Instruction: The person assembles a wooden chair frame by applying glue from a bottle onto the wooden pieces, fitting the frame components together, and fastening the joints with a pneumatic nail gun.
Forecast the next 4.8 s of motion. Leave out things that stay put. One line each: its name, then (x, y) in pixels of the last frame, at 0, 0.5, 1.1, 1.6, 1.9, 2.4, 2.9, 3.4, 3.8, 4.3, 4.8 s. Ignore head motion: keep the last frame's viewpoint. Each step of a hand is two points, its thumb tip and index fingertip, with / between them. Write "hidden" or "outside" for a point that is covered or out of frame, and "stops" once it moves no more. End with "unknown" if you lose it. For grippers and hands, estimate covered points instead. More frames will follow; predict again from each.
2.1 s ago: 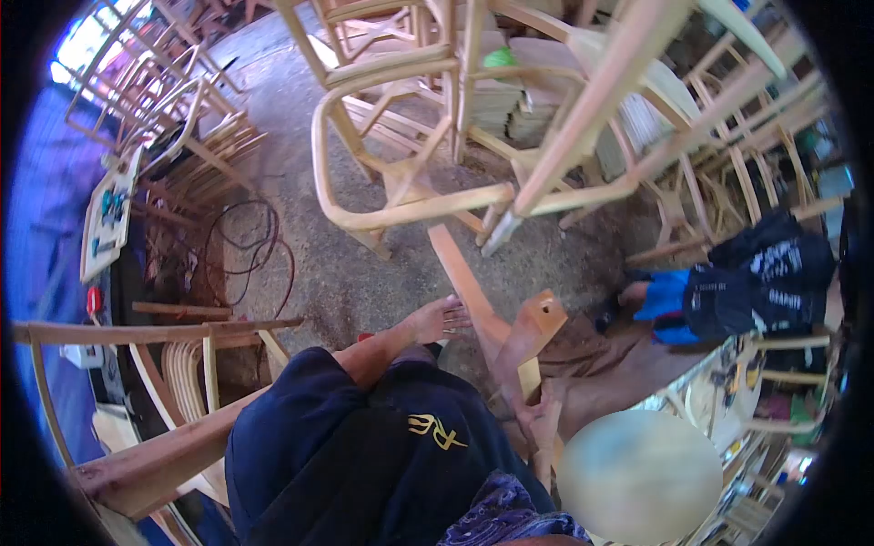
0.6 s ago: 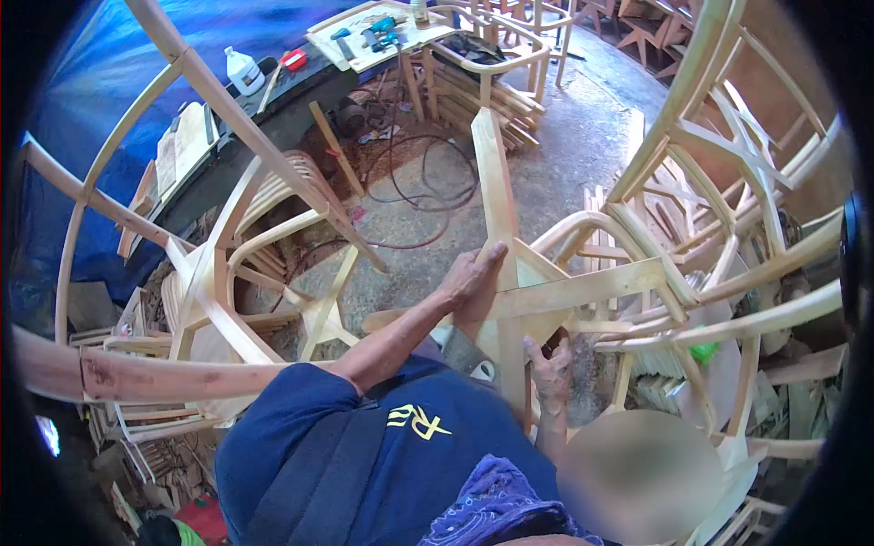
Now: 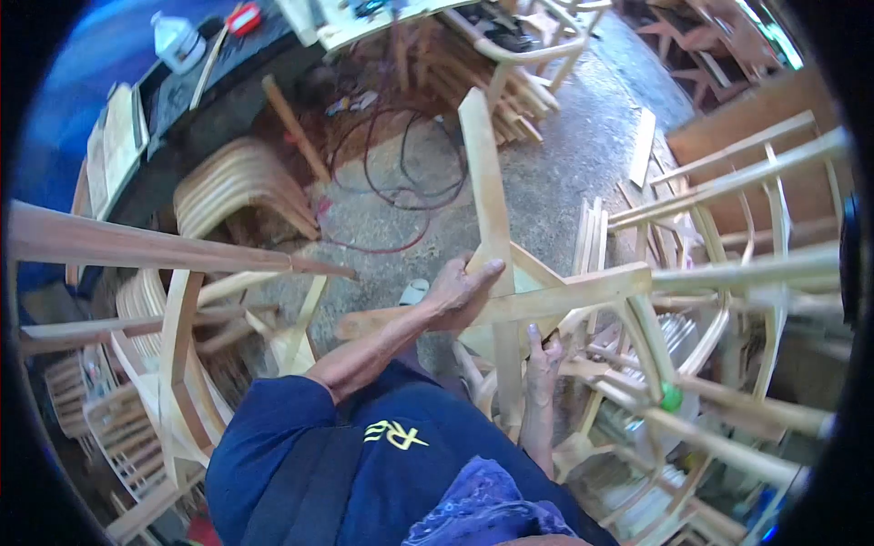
X-shaped wooden chair base: (505, 306) (437, 240) (495, 189) (523, 85) (500, 32) (394, 41) (336, 18) outside outside (300, 13) (314, 14)
left hand: (496, 265)/(489, 266) (411, 223)/(401, 214) (467, 185)/(461, 160) (512, 88)/(497, 77) (479, 62)/(472, 53) (365, 56)/(372, 56) (319, 35)/(328, 35) outside/(304, 6) outside/(304, 2) (303, 6)/(299, 20) (312, 16)/(315, 20)
right hand: (533, 327)/(540, 316) (474, 224)/(460, 227) (549, 186)/(534, 184) (571, 66)/(563, 73) outside (477, 75)/(479, 42) (449, 34)/(450, 15) outside outside outside outside

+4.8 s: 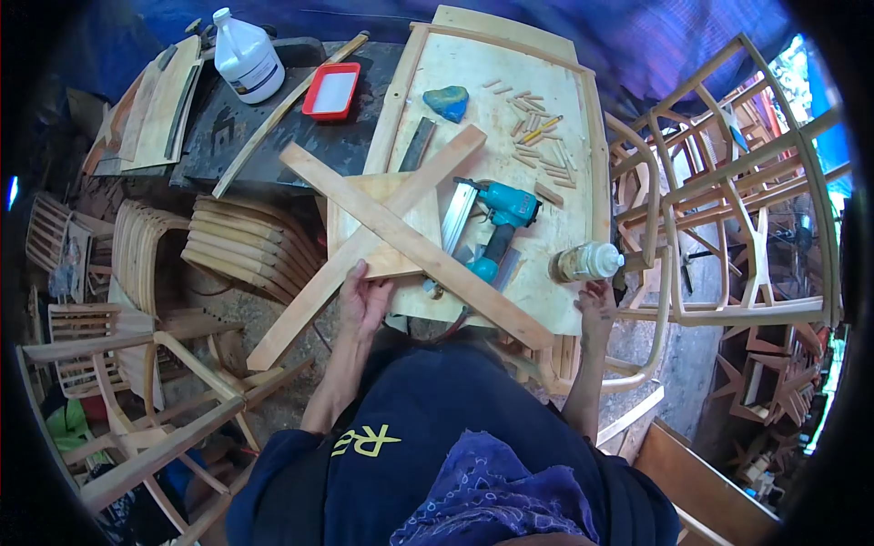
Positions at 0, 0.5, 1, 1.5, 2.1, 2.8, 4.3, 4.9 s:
glue squeeze bottle: (586, 262) (588, 263) (613, 197) (559, 93) (494, 35) (396, 42) (399, 50) (403, 41)
left hand: (360, 262)/(370, 250) (366, 262)/(384, 253) (373, 263)/(391, 254) (399, 258)/(380, 270) (399, 243)/(362, 197) (414, 240)/(384, 185) unknown
right hand: (582, 294)/(597, 276) (556, 280)/(586, 259) (593, 235)/(608, 204) (611, 115)/(608, 89) (505, 24)/(512, 17) (387, 39)/(406, 19) (393, 46)/(411, 27) (401, 40)/(414, 23)

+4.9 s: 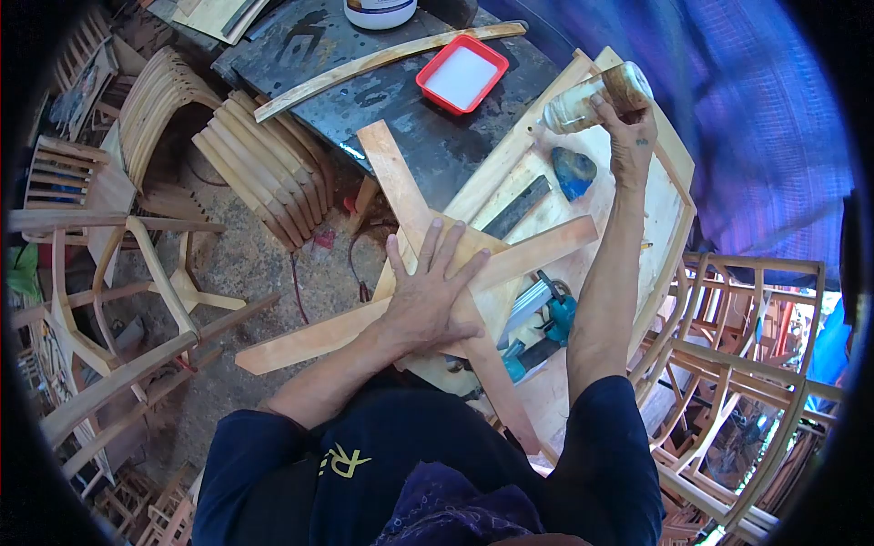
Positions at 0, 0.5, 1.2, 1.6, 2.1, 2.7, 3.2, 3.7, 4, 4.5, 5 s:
glue squeeze bottle: (595, 98) (589, 101) (586, 102) (586, 103) (585, 104) (580, 100) (585, 99) (596, 125) (692, 223) (676, 374) (660, 376)
right hand: (598, 99)/(618, 86) (595, 95)/(614, 87) (592, 96)/(612, 88) (590, 97)/(611, 89) (590, 99)/(610, 89) (581, 95)/(606, 83) (585, 97)/(610, 85) (603, 122)/(624, 112) (711, 239)/(713, 230) (687, 394)/(690, 381) (671, 395)/(674, 382)

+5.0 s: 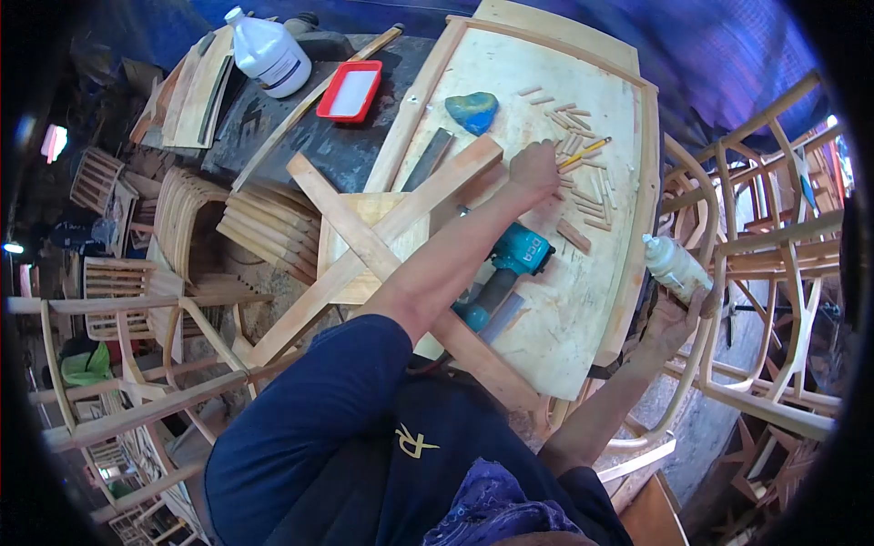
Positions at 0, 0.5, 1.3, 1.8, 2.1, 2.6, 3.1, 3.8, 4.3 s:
glue squeeze bottle: (680, 273) (677, 273) (671, 262) (662, 249) (654, 209) (474, 60) (435, 51) stops
small wooden dowel: hidden (399, 100) (419, 91) (422, 99) (419, 96) stops
left hand: (550, 168)/(546, 156) (392, 100)/(391, 102) (410, 91)/(412, 90) (413, 96)/(410, 94) (412, 87)/(402, 90) (414, 132)/(390, 119) stops
right hand: (701, 291)/(704, 275) (699, 289)/(702, 273) (695, 276)/(697, 261) (687, 258)/(688, 245) (682, 224)/(692, 207) (482, 49)/(502, 36) (432, 38)/(456, 24) (423, 40)/(446, 22) (424, 40)/(445, 23)

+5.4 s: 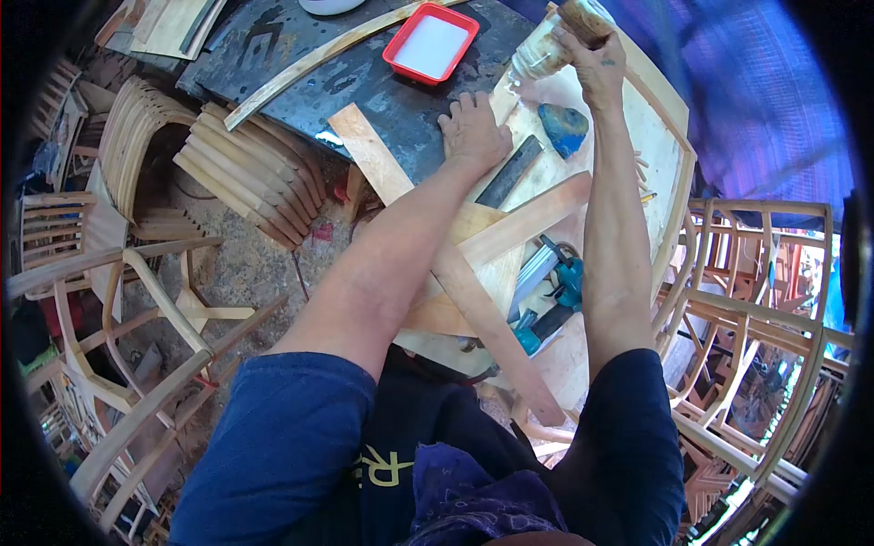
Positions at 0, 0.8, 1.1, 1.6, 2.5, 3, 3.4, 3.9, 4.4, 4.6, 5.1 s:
glue squeeze bottle: (559, 41) (622, 118) (722, 229) (720, 273) (716, 261) (721, 267) (722, 264) (716, 256) (715, 255) (716, 271) (709, 301)
small wooden dowel: hidden hidden hidden hidden (668, 224) (681, 236) (687, 235) (688, 236) (684, 241) (683, 246) (682, 252)
left hand: (502, 130)/(480, 103) (509, 124)/(478, 95) (606, 158)/(607, 140) (636, 218)/(638, 212) (668, 224)/(667, 217) (681, 234)/(680, 227) (687, 235)/(685, 226) (687, 233)/(685, 226) (684, 238)/(683, 230) (685, 242)/(685, 235) (686, 248)/(684, 243)
right hand: (558, 31)/(582, 22) (645, 120)/(645, 116) (736, 244)/(738, 237) (727, 275)/(735, 272) (719, 261)/(730, 261) (724, 267)/(735, 264) (724, 264)/(735, 262) (718, 257)/(730, 255) (716, 256)/(730, 258) (719, 271)/(729, 269) (718, 312)/(722, 308)

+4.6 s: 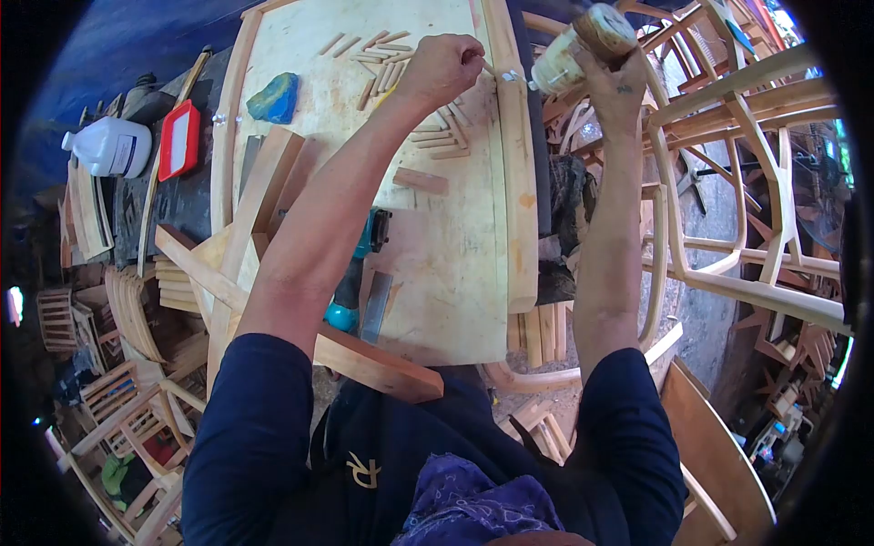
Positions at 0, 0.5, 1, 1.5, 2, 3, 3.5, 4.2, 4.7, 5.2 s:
glue squeeze bottle: (580, 52) (623, 101) (634, 117) (623, 122) (626, 111) (577, 43) (582, 59) (636, 176) (572, 316) (537, 323)
small wooden dowel: (488, 67) (509, 73) hidden hidden hidden (505, 77) stops
left hand: (481, 60)/(480, 53) (507, 65)/(505, 62) (518, 66)/(515, 63) (520, 67)/(519, 66) (514, 72)/(515, 67) (418, 264)/(421, 236) (417, 260)/(420, 239) (195, 309)/(188, 321) (205, 308)/(217, 294) (210, 317)/(221, 302)
right hand: (576, 47)/(605, 33) (646, 105)/(658, 98) (656, 123)/(666, 113) (643, 126)/(653, 119) (646, 113)/(662, 106) (583, 33)/(607, 22) (598, 49)/(621, 42) (666, 188)/(653, 165) (601, 350)/(622, 312) (562, 345)/(569, 309)

